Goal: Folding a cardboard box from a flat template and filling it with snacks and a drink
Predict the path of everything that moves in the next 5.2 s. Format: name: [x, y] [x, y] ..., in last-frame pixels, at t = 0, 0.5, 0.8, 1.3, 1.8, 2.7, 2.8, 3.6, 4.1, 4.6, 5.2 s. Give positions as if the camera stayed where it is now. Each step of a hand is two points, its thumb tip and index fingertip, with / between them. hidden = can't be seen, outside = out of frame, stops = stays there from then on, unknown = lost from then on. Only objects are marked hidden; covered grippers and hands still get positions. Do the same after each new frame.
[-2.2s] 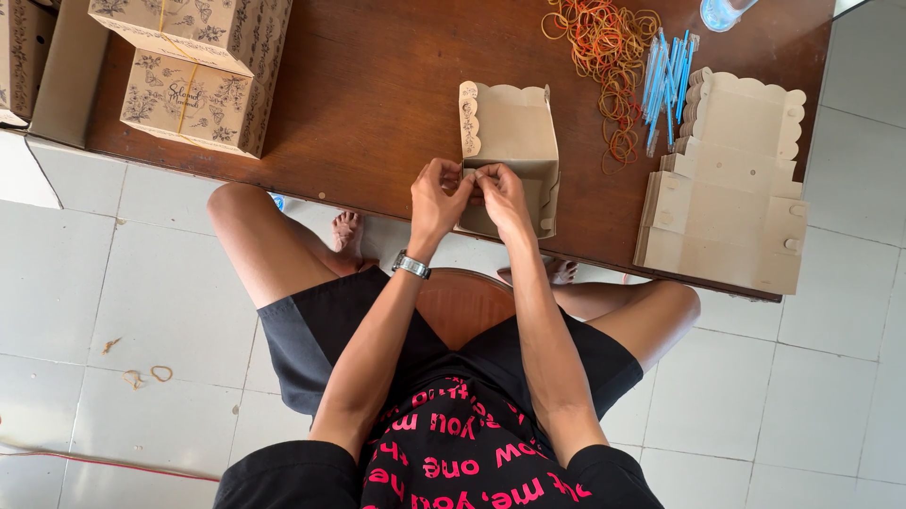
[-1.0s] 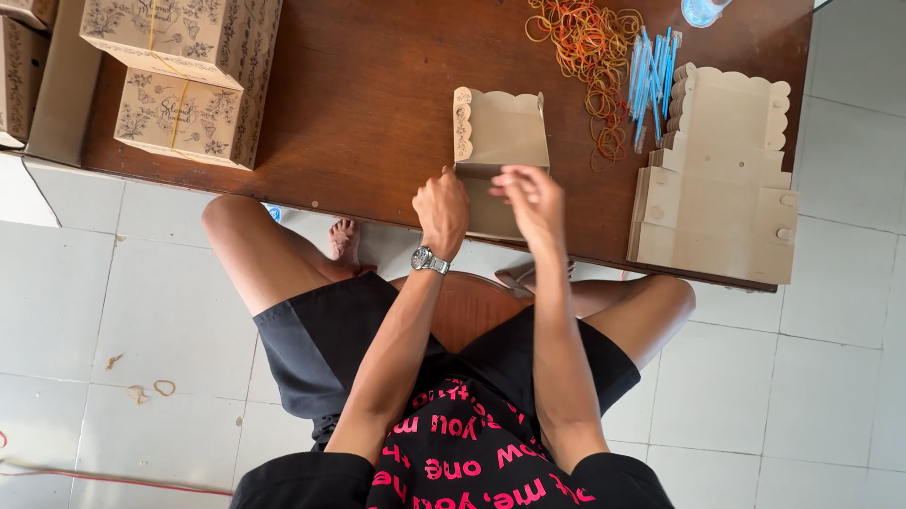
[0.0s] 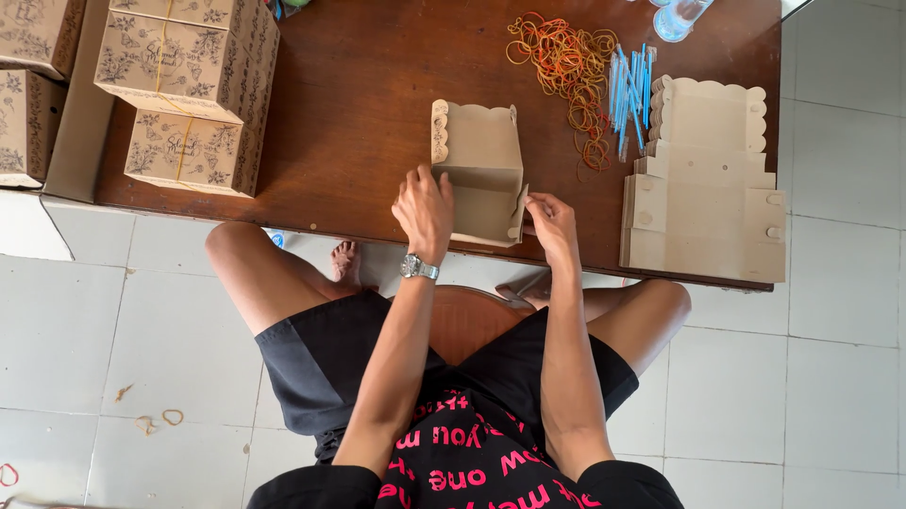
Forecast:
left hand: [441, 177]/[430, 177] [525, 176]/[515, 180] [514, 185]/[513, 183] [511, 191]/[513, 183] [510, 193]/[514, 182] [506, 192]/[512, 184] [505, 191]/[512, 184] [510, 187]/[514, 185] [514, 194]/[511, 191] [504, 195]/[505, 192] [506, 193]/[504, 192]

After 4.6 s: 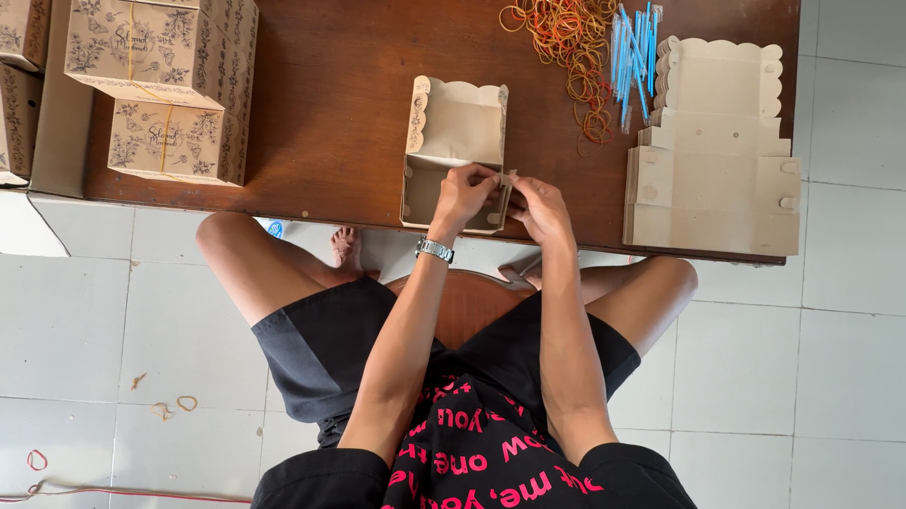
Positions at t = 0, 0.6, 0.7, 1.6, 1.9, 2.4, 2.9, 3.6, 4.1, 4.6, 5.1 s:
brown cardboard box with scalloped lid: [454, 156] [455, 156] [454, 157] [458, 159] [457, 159] [458, 159] [460, 159] [464, 158] [467, 159] [469, 158] [468, 169]
left hand: [498, 181]/[500, 177] [501, 178]/[500, 176] [503, 177]/[501, 175] [497, 176]/[497, 173] [493, 168]/[490, 171] [428, 156]/[408, 131] [423, 156]/[406, 134] [402, 166]/[406, 153] [407, 165]/[401, 129] [413, 155]/[407, 126] [407, 138]/[408, 101]
right hand: [508, 176]/[506, 182] [508, 178]/[507, 177] [506, 179]/[506, 177] [504, 175]/[511, 179] [503, 180]/[511, 183] [502, 178]/[516, 150] [485, 172]/[510, 141] [508, 166]/[517, 150] [519, 173]/[522, 153] stops

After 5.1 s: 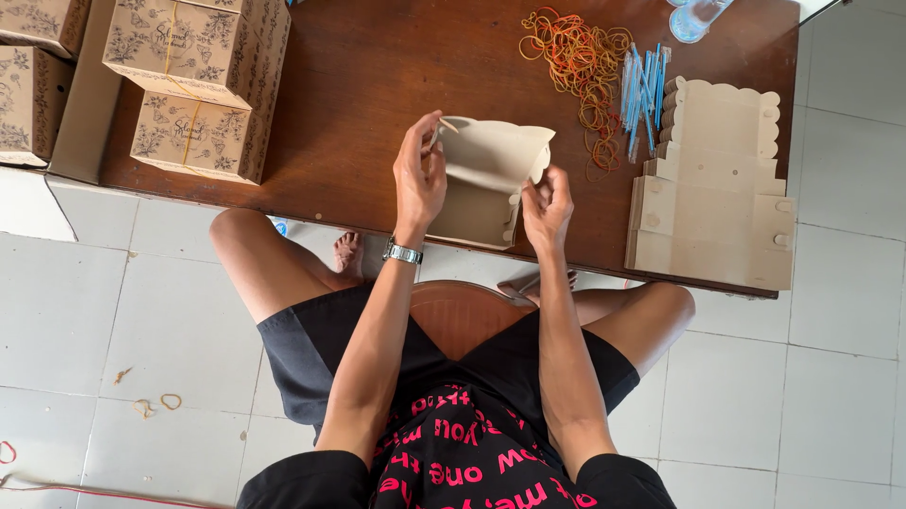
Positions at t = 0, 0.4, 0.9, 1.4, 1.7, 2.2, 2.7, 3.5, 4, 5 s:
brown cardboard box with scalloped lid: [484, 181] [486, 193] [488, 193] [492, 195] [490, 197] [492, 198] [492, 195] [494, 196] [494, 197] [505, 198]
left hand: [431, 146]/[436, 112] [425, 154]/[438, 131] [436, 164]/[446, 141] [451, 154]/[443, 131] [446, 160]/[442, 129] [449, 175]/[437, 129] [445, 171]/[437, 131] [439, 167]/[441, 137] [440, 169]/[443, 139] [455, 175]/[458, 146]
right hand: [528, 186]/[539, 170] [544, 180]/[559, 146] [551, 178]/[549, 167] [539, 179]/[556, 156] [538, 180]/[554, 154] [551, 178]/[560, 159] [552, 177]/[558, 164] [554, 178]/[558, 174] [550, 179]/[575, 170] [459, 171]/[462, 165]

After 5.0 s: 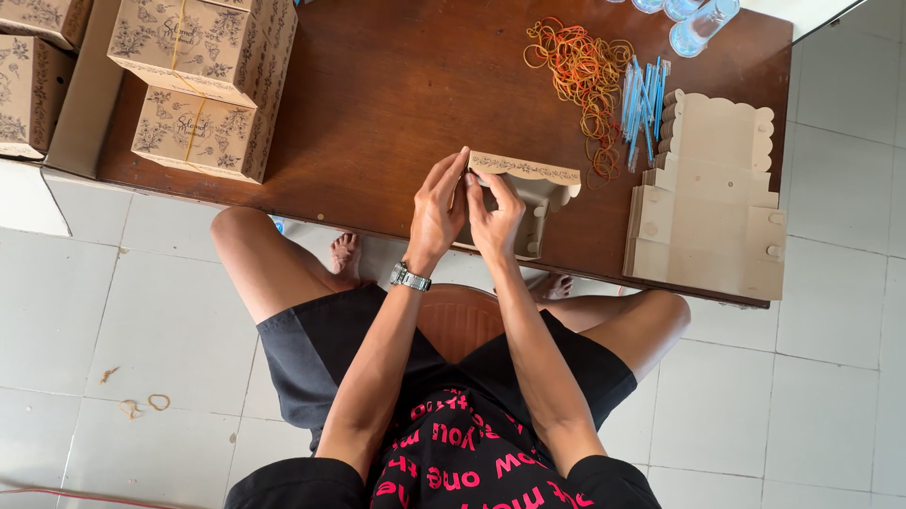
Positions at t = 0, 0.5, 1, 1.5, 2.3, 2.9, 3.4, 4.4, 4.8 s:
left hand: [463, 179]/[469, 150] [454, 173]/[460, 165] [460, 175]/[459, 170] [461, 174]/[460, 171] [464, 181]/[463, 178] [461, 178]/[467, 163] [470, 182]/[470, 161] [474, 189]/[476, 164] [473, 178]/[471, 154]
right hand: [467, 175]/[470, 169] [478, 173]/[479, 173] [480, 177]/[478, 177] [476, 183]/[475, 176] [478, 186]/[480, 179] [487, 182]/[485, 182] [489, 181]/[487, 179] [485, 178]/[486, 170] [487, 181]/[474, 173]

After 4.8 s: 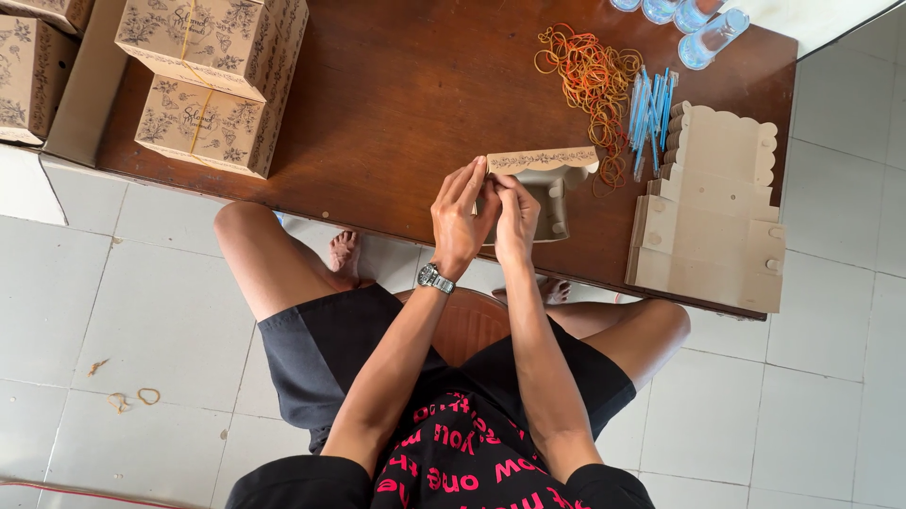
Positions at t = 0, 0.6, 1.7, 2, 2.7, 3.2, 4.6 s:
brown cardboard box with scalloped lid: [529, 197] [522, 197] [507, 198] [501, 197] [501, 193] [498, 196] [491, 194]
left hand: [487, 181]/[487, 158] [470, 162]/[472, 141] [457, 152]/[459, 140] [509, 191]/[499, 176] [556, 183]/[561, 178] [553, 189]/[558, 190] [550, 192]/[548, 186]
right hand: [499, 185]/[487, 176] [534, 198]/[527, 193] [566, 189]/[570, 181] [567, 188]/[571, 180] [568, 186]/[568, 180] [566, 188]/[564, 186] [556, 195]/[554, 188]

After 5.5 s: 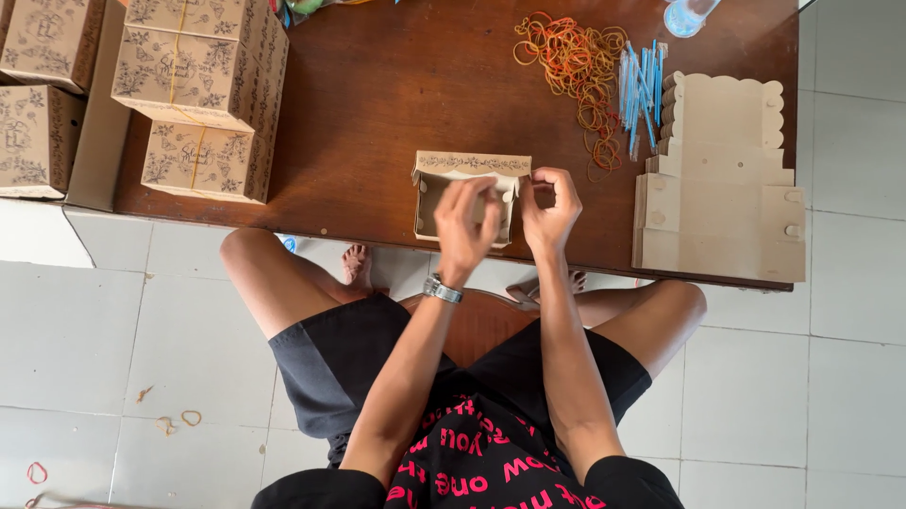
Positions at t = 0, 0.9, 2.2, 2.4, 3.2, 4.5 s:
brown cardboard box with scalloped lid: [469, 198] [474, 198] [481, 204] [483, 202] [484, 187] [486, 164]
left hand: [490, 197]/[496, 182] [416, 178]/[419, 153] [439, 186]/[442, 173] [441, 185]/[446, 178] [442, 181]/[443, 187] [451, 157]/[447, 155]
right hand: [526, 172]/[534, 176] [537, 180]/[543, 153] [517, 185]/[526, 177] [520, 186]/[524, 186] [516, 185]/[527, 180] [522, 166]/[544, 140]

